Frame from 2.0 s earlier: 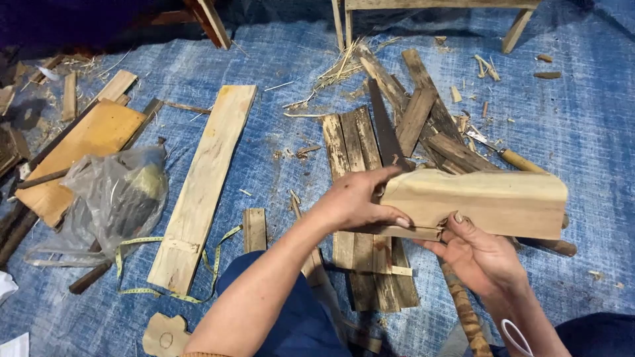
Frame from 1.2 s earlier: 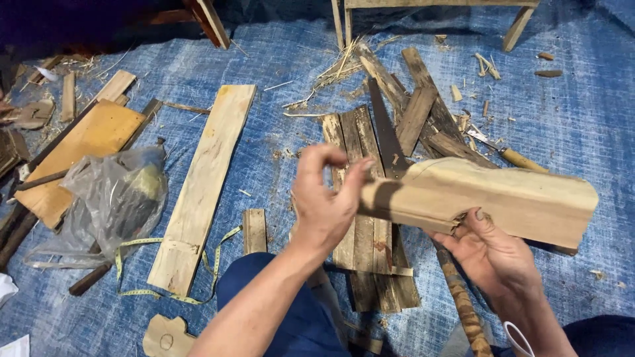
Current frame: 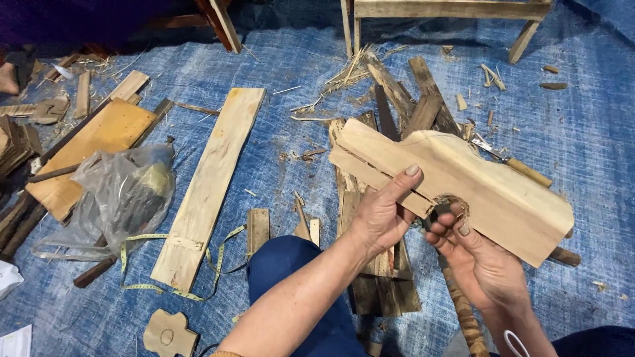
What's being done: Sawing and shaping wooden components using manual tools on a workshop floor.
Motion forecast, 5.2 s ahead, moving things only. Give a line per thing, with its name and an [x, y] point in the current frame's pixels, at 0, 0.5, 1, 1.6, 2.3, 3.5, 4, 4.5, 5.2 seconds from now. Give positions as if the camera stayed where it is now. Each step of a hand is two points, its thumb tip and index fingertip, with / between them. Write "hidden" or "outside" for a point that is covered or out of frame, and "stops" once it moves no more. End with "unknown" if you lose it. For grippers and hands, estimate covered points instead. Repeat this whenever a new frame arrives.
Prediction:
shaped wooden board with notch and split edge: [454, 188] [456, 186] [468, 188] [459, 180] [481, 196] [484, 201] [490, 193] [488, 195] [512, 194]
left hand: [412, 175]/[420, 172] [410, 176]/[418, 171] [419, 176]/[431, 181] [408, 171]/[415, 168] [432, 183]/[438, 184] [453, 197]/[453, 198] [451, 240]/[446, 228] [448, 234]/[441, 239] [412, 210]/[410, 219]
right hand: [462, 226]/[453, 208] [429, 245]/[426, 237] [425, 240]/[436, 224] [434, 237]/[437, 219] [442, 235]/[448, 225] [470, 221]/[480, 229] [480, 209]/[477, 210] [474, 213]/[471, 206] [497, 206]/[506, 212]

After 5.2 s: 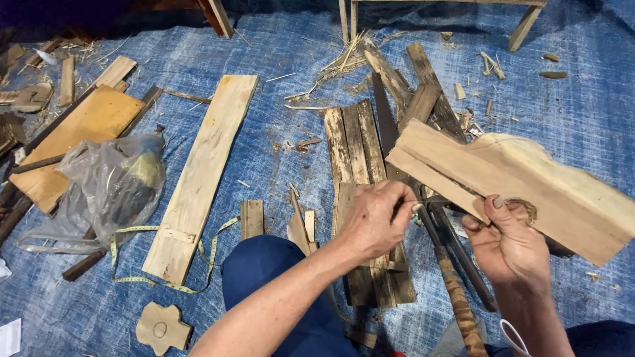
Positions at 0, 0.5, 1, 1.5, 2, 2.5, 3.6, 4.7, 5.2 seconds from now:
shaped wooden board with notch and split edge: [514, 186] [528, 185] [560, 175] [538, 184] [531, 183] [531, 180] [545, 184] [535, 186] [541, 183]
left hand: [411, 203]/[409, 211] [359, 163]/[356, 171] [401, 168]/[394, 133] [426, 184]/[425, 189] [418, 179]/[420, 187] [398, 157]/[403, 167] [434, 186]/[436, 181] [408, 177]/[411, 175] [376, 142]/[381, 143]
right hand: [498, 199]/[507, 205] [517, 199]/[525, 204] [563, 198]/[563, 197] [530, 207]/[534, 208] [521, 199]/[536, 204] [527, 194]/[536, 208] [534, 203]/[543, 212] [526, 204]/[535, 206] [538, 201]/[543, 207]

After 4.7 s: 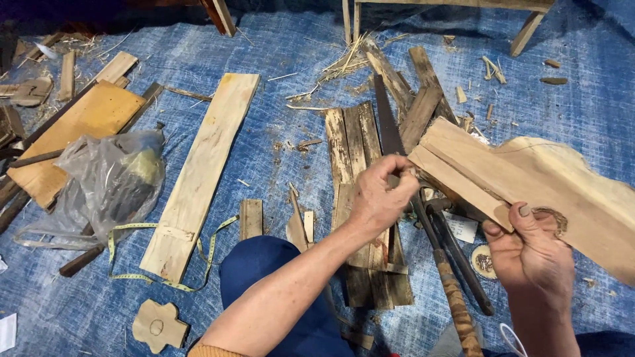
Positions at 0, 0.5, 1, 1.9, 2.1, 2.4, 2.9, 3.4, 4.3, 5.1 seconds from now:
shaped wooden board with notch and split edge: [536, 190] [541, 187] [562, 182] [536, 189] [539, 189] [534, 189] [610, 152] [516, 199] [503, 194] [495, 197]
left hand: [410, 178]/[413, 177] [378, 142]/[383, 144] [425, 165]/[422, 128] [415, 162]/[414, 162] [414, 162]/[415, 165] [398, 160]/[401, 158] [298, 117]/[301, 99] [456, 202]/[465, 202] [453, 234]/[449, 225] [435, 180]/[430, 179]
right hand: [526, 207]/[535, 210] [538, 205]/[542, 211] [555, 204]/[560, 191] [522, 207]/[530, 189] [529, 207]/[533, 200] [527, 208]/[532, 213] [634, 213]/[634, 199] [491, 214]/[499, 219] [491, 211]/[492, 208] [474, 214]/[473, 210]

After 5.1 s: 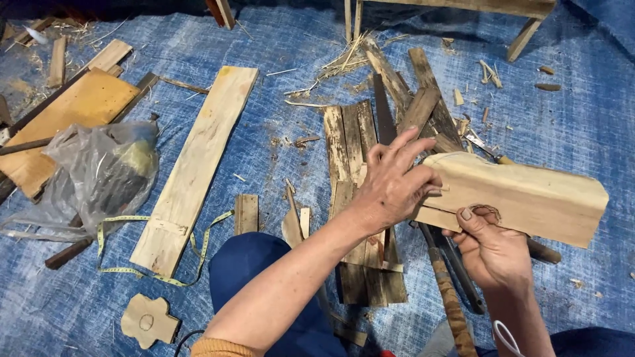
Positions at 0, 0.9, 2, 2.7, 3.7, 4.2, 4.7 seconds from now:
shaped wooden board with notch and split edge: [494, 198] [475, 201] [425, 178] [423, 178] [454, 204] stops
curved billhook with wrapped handle: [437, 260] [437, 260] [443, 253] [544, 253] [445, 266] [444, 266] [440, 268]
left hand: [437, 180]/[432, 179] [428, 223]/[448, 181] [400, 200]/[397, 193] [400, 199]/[403, 179] [404, 223]/[408, 217] [391, 224]/[423, 205] [389, 225]/[400, 221]
right hand: [472, 214]/[472, 211] [462, 218]/[464, 213] [430, 246]/[436, 233] [566, 238]/[507, 255] [442, 245]/[451, 203] [442, 245]/[446, 206] [437, 246]/[446, 210]

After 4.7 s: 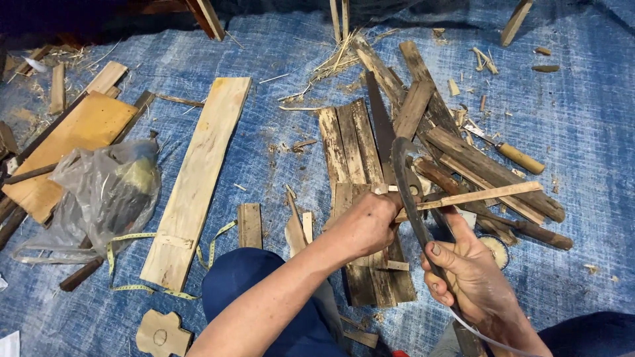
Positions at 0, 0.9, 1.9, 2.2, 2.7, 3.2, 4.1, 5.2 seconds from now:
shaped wooden board with notch and split edge: [446, 201] [448, 214] [443, 212] [444, 211] [449, 197] [447, 201] [455, 214] [457, 206]
left hand: [384, 225]/[396, 220] [395, 223]/[397, 238] [389, 220]/[394, 234] [389, 225]/[399, 236] [401, 225]/[406, 226] [394, 218]/[413, 202] [395, 233]/[409, 233] [397, 224]/[421, 203]
right hand: [432, 243]/[442, 205] [440, 240]/[448, 235] [435, 244]/[437, 242] [437, 243]/[445, 234] [443, 240]/[455, 191] [436, 243]/[449, 194] [441, 241]/[442, 238] [442, 247]/[447, 208]

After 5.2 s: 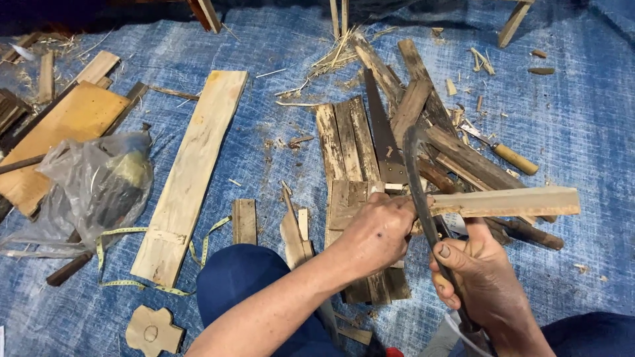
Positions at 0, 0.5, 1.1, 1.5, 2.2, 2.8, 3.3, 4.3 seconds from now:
shaped wooden board with notch and split edge: [456, 205] [458, 212] [451, 208] [415, 197] [408, 175] [417, 192] [413, 204] [453, 181]
curved billhook with wrapped handle: [446, 266] [448, 259] [445, 260] [561, 252] [474, 259] [473, 267] [463, 269] [425, 282]
left hand: [397, 222]/[421, 202] [400, 230]/[412, 226] [399, 227]/[413, 223] [403, 218]/[393, 199] [413, 205]/[400, 181] [409, 200]/[415, 173] [358, 168]/[399, 149] [390, 211]/[387, 212]
right hand: [441, 245]/[446, 207] [444, 238]/[443, 243] [444, 237]/[440, 220] [579, 229]/[511, 200] [477, 207]/[455, 212] [475, 207]/[447, 226] [459, 217]/[443, 235] [422, 254]/[409, 225]

